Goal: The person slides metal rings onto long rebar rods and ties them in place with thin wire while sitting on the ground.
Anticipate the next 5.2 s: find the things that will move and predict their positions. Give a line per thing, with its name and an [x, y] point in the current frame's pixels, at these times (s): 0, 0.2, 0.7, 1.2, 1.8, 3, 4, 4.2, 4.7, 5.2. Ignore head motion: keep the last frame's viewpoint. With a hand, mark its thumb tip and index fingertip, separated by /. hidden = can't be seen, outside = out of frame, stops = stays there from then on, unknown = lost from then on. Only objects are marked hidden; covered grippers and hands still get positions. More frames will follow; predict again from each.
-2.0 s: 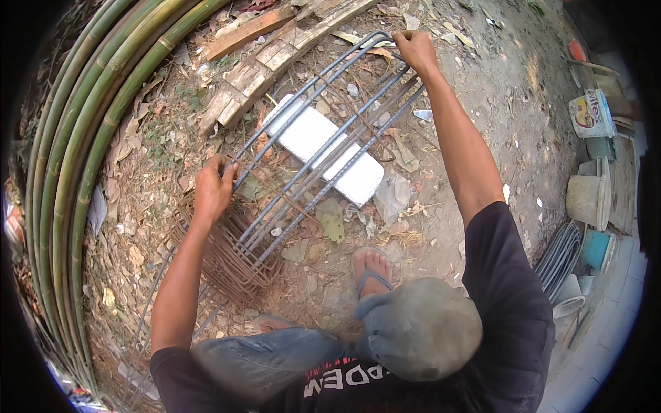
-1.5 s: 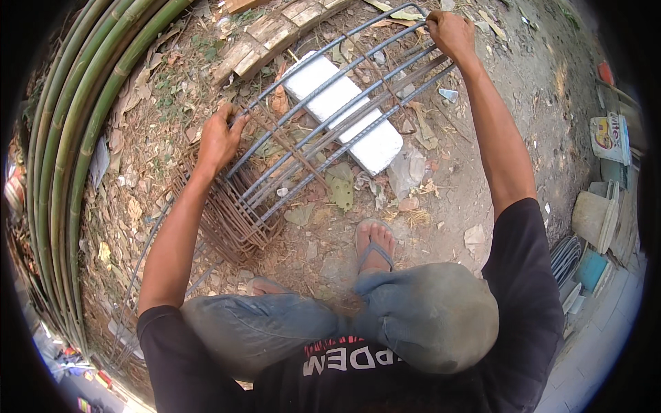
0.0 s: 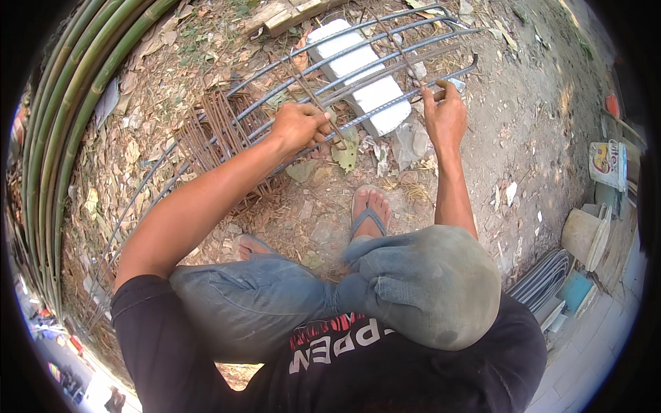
long hooked rebar rods: [305, 95] [301, 87] [259, 115] stops
rusty rectangular metal ring: [315, 100] [321, 98] [311, 98] [333, 88] [322, 85] [318, 89] [310, 100] [311, 100] [322, 90] [309, 105]
rusty rectangular metal ring: hidden hidden [293, 106] [275, 129] [297, 112] [314, 96] [299, 104] [296, 107] [276, 123] [294, 109]
left hand: [331, 115]/[326, 123] [331, 112]/[331, 118] [307, 119]/[308, 126] [293, 145]/[291, 153] [316, 144]/[313, 151] [337, 133]/[342, 136] [299, 82]/[303, 98] [297, 89]/[298, 103] [280, 99]/[281, 111] [297, 97]/[294, 109]
right hand: [420, 91]/[427, 91] [358, 116]/[367, 114] [304, 103]/[313, 115] [324, 85]/[333, 93] [330, 99]/[343, 109] [329, 106]/[325, 85] [310, 89]/[315, 88] [303, 91]/[306, 90] [312, 78]/[318, 79] [300, 89]/[307, 90]

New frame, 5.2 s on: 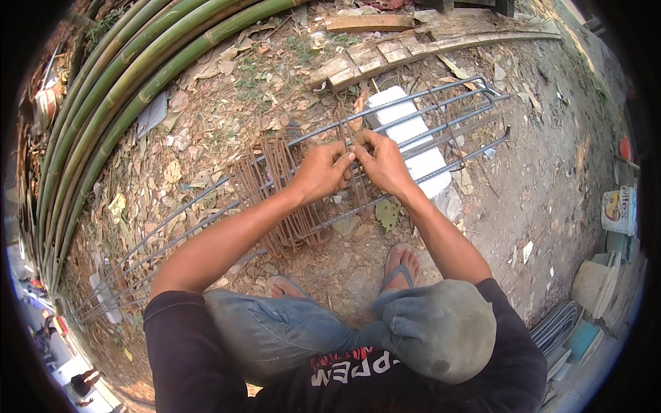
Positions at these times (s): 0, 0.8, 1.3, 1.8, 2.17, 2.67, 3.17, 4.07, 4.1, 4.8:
rusty rectangular metal ring: [362, 165] [356, 165] [338, 175] [328, 175] [326, 176] [326, 174] [329, 174] [347, 164] [349, 164] [356, 159]
rusty rectangular metal ring: [348, 167] [343, 168] [321, 179] [311, 179] [308, 180] [312, 177] stops
left hand: [353, 157]/[347, 167] [350, 152]/[349, 167] [323, 135]/[323, 148] [308, 130]/[309, 131] [306, 124]/[307, 120] [307, 122]/[311, 122] [315, 123]/[317, 125] [298, 118]/[300, 122] [298, 117]/[300, 121] [305, 114]/[308, 113]
right hand: [356, 149]/[360, 150] [357, 153]/[362, 156] [336, 165]/[343, 160] [327, 160]/[326, 160] [329, 158]/[328, 155] [329, 159]/[327, 156] [335, 158]/[330, 154] [351, 160]/[351, 156] [354, 158]/[353, 154] [354, 141]/[355, 137]

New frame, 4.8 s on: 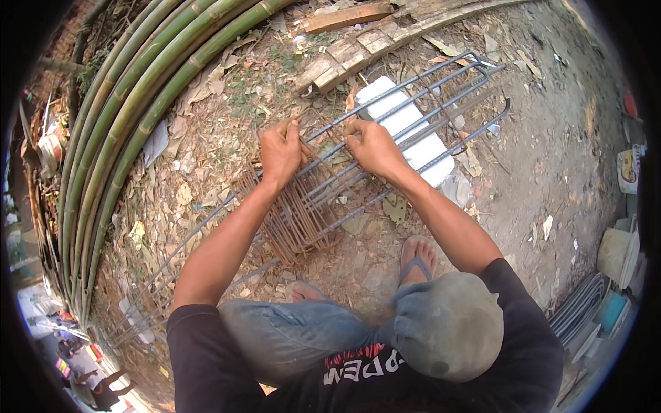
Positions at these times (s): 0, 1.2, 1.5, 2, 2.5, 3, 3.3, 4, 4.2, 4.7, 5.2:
rusty rectangular metal ring: [353, 157] [375, 150] [371, 151] [368, 160] [350, 171] [361, 160] [360, 159] [366, 158] [367, 159] [361, 161] [359, 163]
rusty rectangular metal ring: [317, 178] [320, 173] [319, 175] [319, 187] [335, 178] [346, 170] [342, 165] [350, 165] stops
left hand: [294, 121]/[299, 119] [293, 118]/[301, 122] [296, 118]/[299, 121] [305, 147]/[299, 143] [354, 226]/[357, 211] [367, 208]/[362, 201] [371, 208]/[364, 202] stops
right hand: [348, 139]/[350, 135] [375, 141]/[374, 134] [366, 133]/[364, 124] [378, 169]/[379, 149] [370, 215]/[368, 203] [380, 204]/[381, 201] [379, 205]/[382, 203] [382, 205]/[384, 202] [387, 201]/[389, 198] [381, 204]/[384, 202] [382, 205]/[382, 200]

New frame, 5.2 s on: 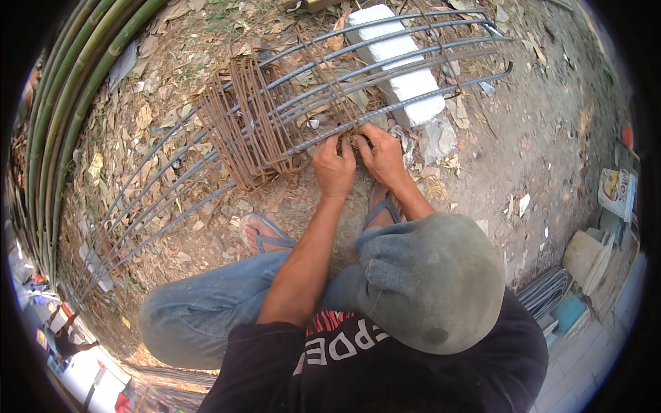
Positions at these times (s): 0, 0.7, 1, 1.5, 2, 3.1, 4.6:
rusty rectangular metal ring: [339, 88] [341, 82] [343, 84] [343, 83] [344, 84] [359, 83] [370, 79]
rusty rectangular metal ring: [330, 90] [333, 87] [333, 88] [333, 88] [336, 87] [310, 93] [338, 88]
left hand: [348, 139]/[341, 131] [356, 141]/[349, 131] [354, 142]/[354, 135] [348, 143]/[353, 137] [352, 136]/[357, 134] [327, 136]/[331, 137] [317, 43]/[308, 40]
right hand: [358, 137]/[359, 131] [361, 141]/[361, 134] [356, 144]/[359, 131] [352, 143]/[356, 137] [363, 137]/[367, 129] [383, 137]/[385, 135] [360, 144]/[361, 119]

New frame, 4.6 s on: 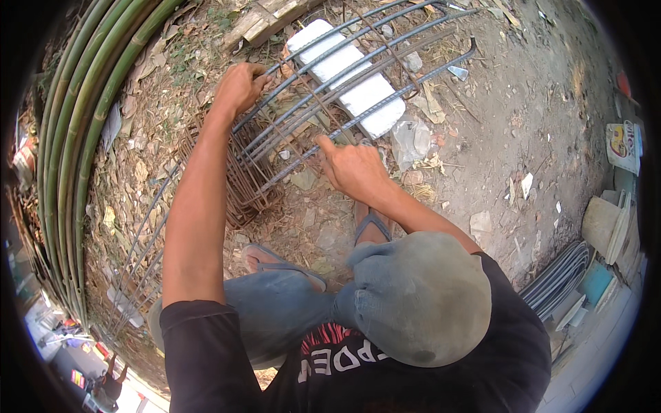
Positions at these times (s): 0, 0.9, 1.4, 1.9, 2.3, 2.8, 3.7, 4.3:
short reddish wooden block: hidden outside outside outside hidden hidden [422, 157] [407, 144]
left hand: [268, 76]/[261, 74] [263, 75]/[260, 72] [259, 57]/[254, 56] [280, 13]/[260, 5] [281, 12]/[261, 4] [264, 9]/outside [355, 125]/[344, 121] [355, 118]/[343, 118]
right hand: [328, 166]/[324, 141] [335, 161]/[333, 129] [362, 108]/[361, 91] outside outside unknown

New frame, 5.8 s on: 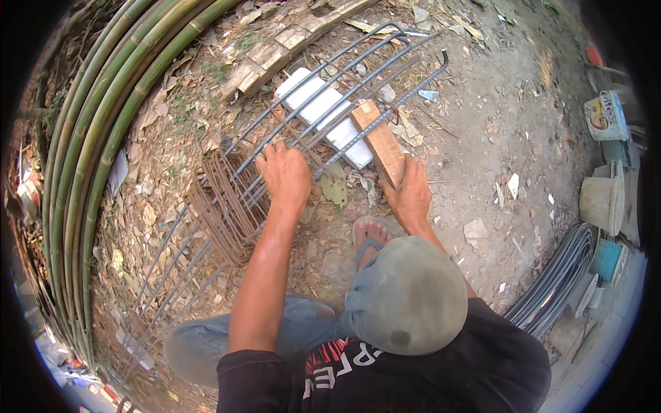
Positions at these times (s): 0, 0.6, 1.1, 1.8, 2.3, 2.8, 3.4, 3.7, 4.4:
short reddish wooden block: [380, 142] [380, 140] [381, 140] [380, 139] [366, 125] [358, 122] [344, 107] [347, 109] [329, 90]
left hand: [299, 159]/[291, 158] [308, 151]/[293, 159] [318, 162]/[308, 159] [325, 140]/[312, 158] [325, 147]/[310, 167] [328, 151]/[312, 171] [323, 157]/[315, 173] [312, 147]/[295, 160] [266, 109]/[258, 123]
right hand: [385, 183]/[408, 154] [386, 180]/[407, 151] [388, 181]/[409, 151] [388, 176]/[407, 144] [379, 165]/[398, 136] [375, 170]/[396, 140] [364, 154]/[383, 127] [370, 156]/[390, 128] [339, 110]/[336, 84]

